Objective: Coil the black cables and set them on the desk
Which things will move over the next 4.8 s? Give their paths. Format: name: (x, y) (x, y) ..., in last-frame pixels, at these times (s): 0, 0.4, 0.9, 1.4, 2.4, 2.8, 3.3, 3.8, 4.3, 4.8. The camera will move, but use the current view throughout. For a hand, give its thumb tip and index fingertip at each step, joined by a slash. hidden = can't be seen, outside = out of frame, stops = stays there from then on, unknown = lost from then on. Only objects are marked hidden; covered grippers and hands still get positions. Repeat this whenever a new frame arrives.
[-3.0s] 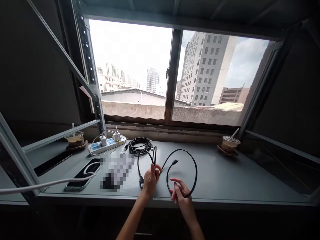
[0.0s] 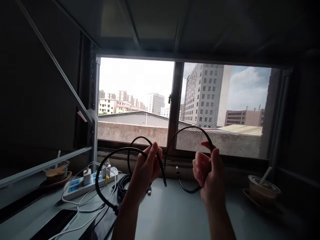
black HDMI cable: (162, 160) (161, 174) (161, 188) (173, 180) (178, 177) (183, 174) (178, 166) (178, 167) (186, 159) (174, 152)
left hand: (161, 143)/(162, 159) (155, 151)/(155, 171) (172, 154)/(171, 189) (157, 150)/(156, 176) (185, 166)/(188, 189) (178, 166)/(173, 144) (165, 147)/(164, 157) (169, 148)/(162, 162) (175, 149)/(172, 157) (165, 147)/(155, 158)
right hand: (213, 147)/(197, 146) (196, 149)/(189, 155) (163, 183)/(175, 150) (183, 168)/(179, 154) (188, 167)/(183, 157) (193, 159)/(186, 148) (187, 156)/(184, 147) (180, 159)/(179, 165) (196, 149)/(190, 146) (185, 151)/(183, 150)

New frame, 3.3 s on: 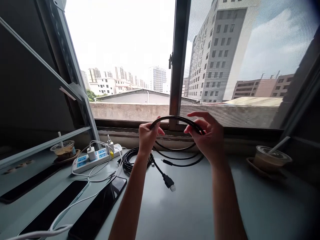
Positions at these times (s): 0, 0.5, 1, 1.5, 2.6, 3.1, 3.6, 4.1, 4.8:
black HDMI cable: (178, 141) (178, 143) (187, 133) (173, 126) (205, 117) (183, 128) (181, 132) (182, 138) (178, 138)
left hand: (162, 121)/(161, 132) (166, 122)/(159, 138) (174, 122)/(172, 132) (162, 121)/(150, 134) (181, 127)/(191, 140) (170, 126)/(151, 144) (154, 112)/(151, 138) (163, 117)/(167, 117) (172, 118)/(170, 126)
right hand: (189, 130)/(186, 119) (179, 134)/(179, 140) (201, 120)/(194, 117) (186, 124)/(184, 122) (219, 125)/(224, 116) (203, 119)/(211, 116) (194, 124)/(202, 103) (197, 119)/(193, 110) (186, 118)/(191, 120)

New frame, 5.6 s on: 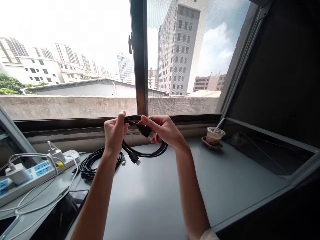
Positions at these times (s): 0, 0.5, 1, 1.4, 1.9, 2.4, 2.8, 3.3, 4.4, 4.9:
black HDMI cable: (142, 136) (139, 137) (147, 138) (145, 148) (144, 153) (144, 151) (145, 155) (146, 159) (144, 156) (144, 156)
left hand: (124, 112)/(120, 130) (127, 114)/(121, 128) (141, 134)/(140, 135) (135, 152)/(136, 148) (135, 147)/(138, 142) (135, 144)/(135, 146) (136, 148)/(134, 148) (149, 158)/(147, 151) (159, 188)/(160, 177) (121, 229)/(127, 224)
right hand: (143, 117)/(138, 123) (136, 124)/(134, 118) (152, 126)/(151, 124) (150, 138)/(150, 134) (144, 139)/(142, 136) (146, 141)/(144, 136) (149, 146)/(149, 143) (152, 147)/(153, 147) (159, 152)/(161, 150) (160, 169)/(161, 167)

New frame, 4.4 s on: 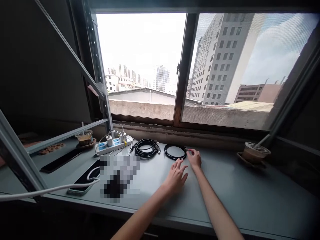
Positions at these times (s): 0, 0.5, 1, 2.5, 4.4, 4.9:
left hand: (187, 175)/(188, 168) (160, 186)/(163, 187) (163, 190)/(164, 189) (161, 180)/(162, 180) unknown
right hand: (188, 151)/(190, 151) (188, 164)/(189, 164) (194, 189)/(190, 182) (194, 206)/(193, 190) (188, 175)/(192, 171) (185, 178)/(192, 173)

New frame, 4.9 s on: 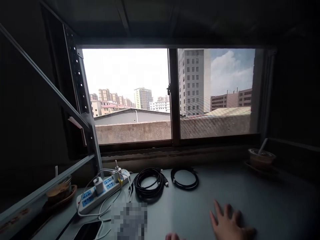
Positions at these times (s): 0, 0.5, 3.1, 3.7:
black HDMI cable: (150, 183) (150, 183) hidden (166, 147)
right hand: (209, 214)/(213, 204) (211, 212)/(213, 199) (202, 164)/(202, 170) (182, 169)/(177, 172)

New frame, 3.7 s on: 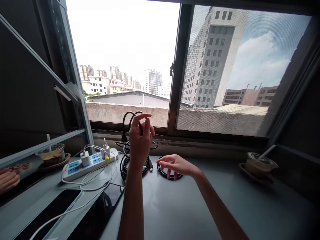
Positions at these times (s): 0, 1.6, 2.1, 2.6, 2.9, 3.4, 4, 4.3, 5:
black HDMI cable: (138, 137) (158, 134) (180, 138) (168, 147) (167, 139) (176, 144) (187, 150) (171, 170) (144, 155)
right hand: (162, 161)/(159, 162) (233, 132)/(225, 126) unknown

